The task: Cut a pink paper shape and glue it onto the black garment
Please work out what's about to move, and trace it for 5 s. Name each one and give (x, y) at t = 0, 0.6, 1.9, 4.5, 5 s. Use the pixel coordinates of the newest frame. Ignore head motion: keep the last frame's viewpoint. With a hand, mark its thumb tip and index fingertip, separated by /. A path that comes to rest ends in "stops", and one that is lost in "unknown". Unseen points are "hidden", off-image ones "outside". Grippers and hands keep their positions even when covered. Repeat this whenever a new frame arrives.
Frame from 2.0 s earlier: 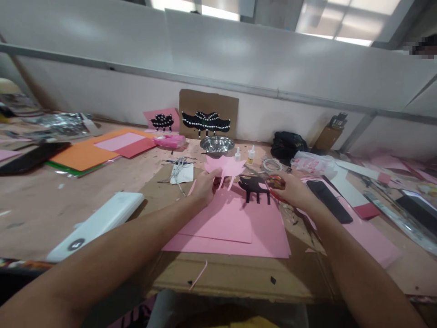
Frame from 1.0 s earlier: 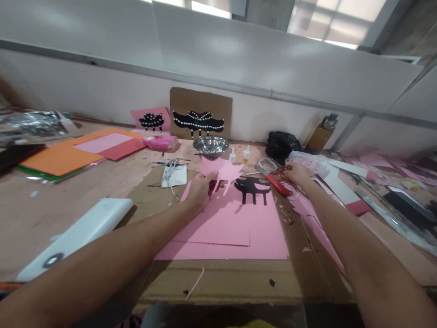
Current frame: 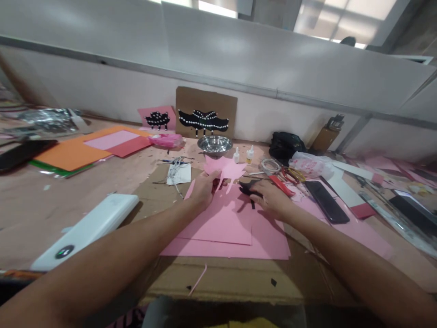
black fabric cutout: (251, 190) (258, 200) stops
translucent plastic bag: (311, 165) (311, 165) (311, 165) (299, 139) (269, 140)
right hand: (249, 196)/(246, 194) (259, 174)/(260, 179) (235, 145)/(238, 146) (308, 140)/(306, 137) (286, 148)/(292, 141)

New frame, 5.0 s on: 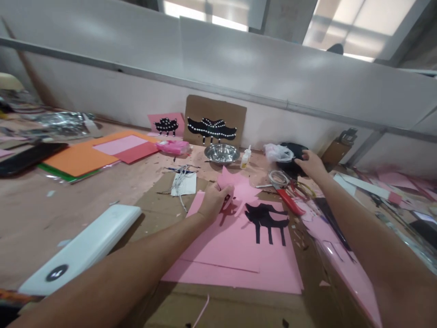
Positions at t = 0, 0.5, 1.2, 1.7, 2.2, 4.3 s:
pink paper cutout: (238, 186) (239, 185) (237, 186) (237, 186) (239, 187) (210, 170)
black garment: (295, 159) (295, 159) (295, 159) (295, 159) (295, 159) (289, 186)
black smartphone: (330, 220) (334, 217) (336, 214) (337, 215) hidden (356, 252)
left hand: (236, 189)/(228, 198) (236, 190)/(227, 202) (236, 189)/(227, 198) (236, 190)/(228, 197) (236, 192)/(227, 200) (208, 173)/(201, 178)

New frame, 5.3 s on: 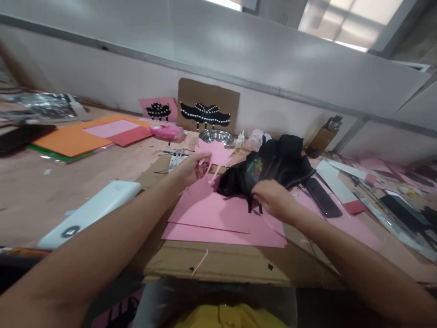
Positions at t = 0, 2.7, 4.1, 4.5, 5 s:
pink paper cutout: hidden hidden (146, 113) (179, 112) (191, 140)
black garment: (268, 168) (275, 182) (242, 198) (241, 195) (244, 184)
right hand: (256, 194)/(255, 197) (280, 153)/(274, 157) (216, 202)/(205, 208) (236, 163)/(234, 159) (216, 147)/(212, 142)

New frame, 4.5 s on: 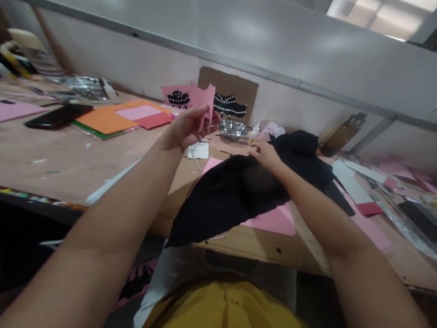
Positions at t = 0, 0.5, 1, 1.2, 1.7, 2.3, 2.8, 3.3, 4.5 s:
pink paper cutout: (202, 98) (210, 126) (224, 138) (228, 146) (224, 131) (190, 114) (220, 139) (220, 141) (239, 145)
black garment: (251, 185) (255, 175) (256, 174) (260, 176) (258, 184) (256, 176) (251, 181) stops
left hand: (207, 109)/(211, 114) (217, 129)/(218, 132) (222, 138)/(220, 143) (225, 145)/(220, 150) (219, 134)/(217, 138) (192, 123)/(193, 123) (217, 143)/(216, 142) (217, 142)/(216, 144) (235, 143)/(232, 147)
right hand: (249, 154)/(247, 150) (231, 137)/(227, 131) (269, 203)/(261, 193) (270, 200)/(270, 204) (252, 186)/(247, 188) (179, 218)/(184, 188) (256, 169)/(254, 161) (263, 199)/(256, 190) unknown

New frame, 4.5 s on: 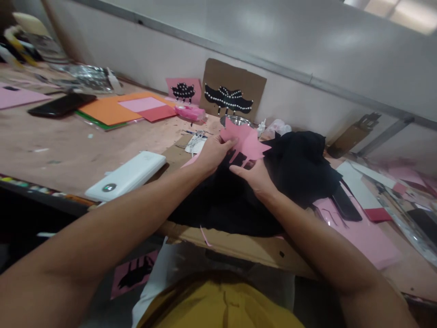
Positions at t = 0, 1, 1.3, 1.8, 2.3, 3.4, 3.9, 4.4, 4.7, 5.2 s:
pink paper cutout: (244, 142) (240, 143) (249, 154) (282, 159) (267, 178) (285, 163) (284, 166) (261, 182) (233, 169) (198, 191)
black garment: (259, 184) (259, 184) (259, 184) (259, 184) (250, 188) (261, 170) (263, 171) (253, 188) (252, 188) (258, 181)
left hand: (241, 140)/(237, 144) (244, 155)/(242, 149) (258, 155)/(251, 154) (225, 191)/(225, 181) (210, 213)/(210, 216) (206, 146)/(204, 149) (194, 155)/(202, 148) (169, 203)/(183, 209) (163, 199)/(176, 202) (160, 204)/(173, 203)

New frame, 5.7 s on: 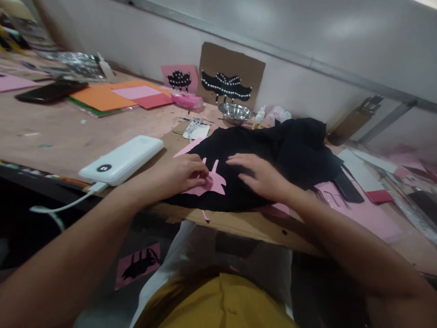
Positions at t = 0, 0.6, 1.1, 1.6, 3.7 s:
pink paper cutout: (208, 181) (209, 177) (214, 184) (222, 166) (225, 167)
black garment: (259, 165) (260, 161) (273, 178) (276, 171) (286, 174)
left hand: (209, 180)/(207, 183) (211, 177)/(209, 179) (216, 180)/(213, 181) (221, 174)/(219, 177) (228, 164)/(229, 163)
right hand: (245, 176)/(227, 167) (335, 182)/(320, 180) (270, 141)/(269, 135) (253, 123)/(252, 124) (249, 145)/(246, 133)

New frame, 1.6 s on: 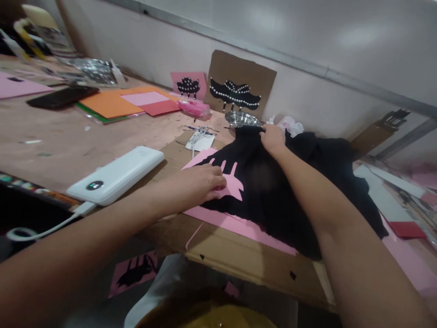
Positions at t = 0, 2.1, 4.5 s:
black garment: (283, 187) (295, 193) (292, 190)
left hand: (223, 193)/(221, 195) (231, 183)/(234, 180) (225, 158)/(218, 161)
right hand: (261, 135)/(260, 135) (256, 159)/(253, 146) (242, 196)/(238, 198)

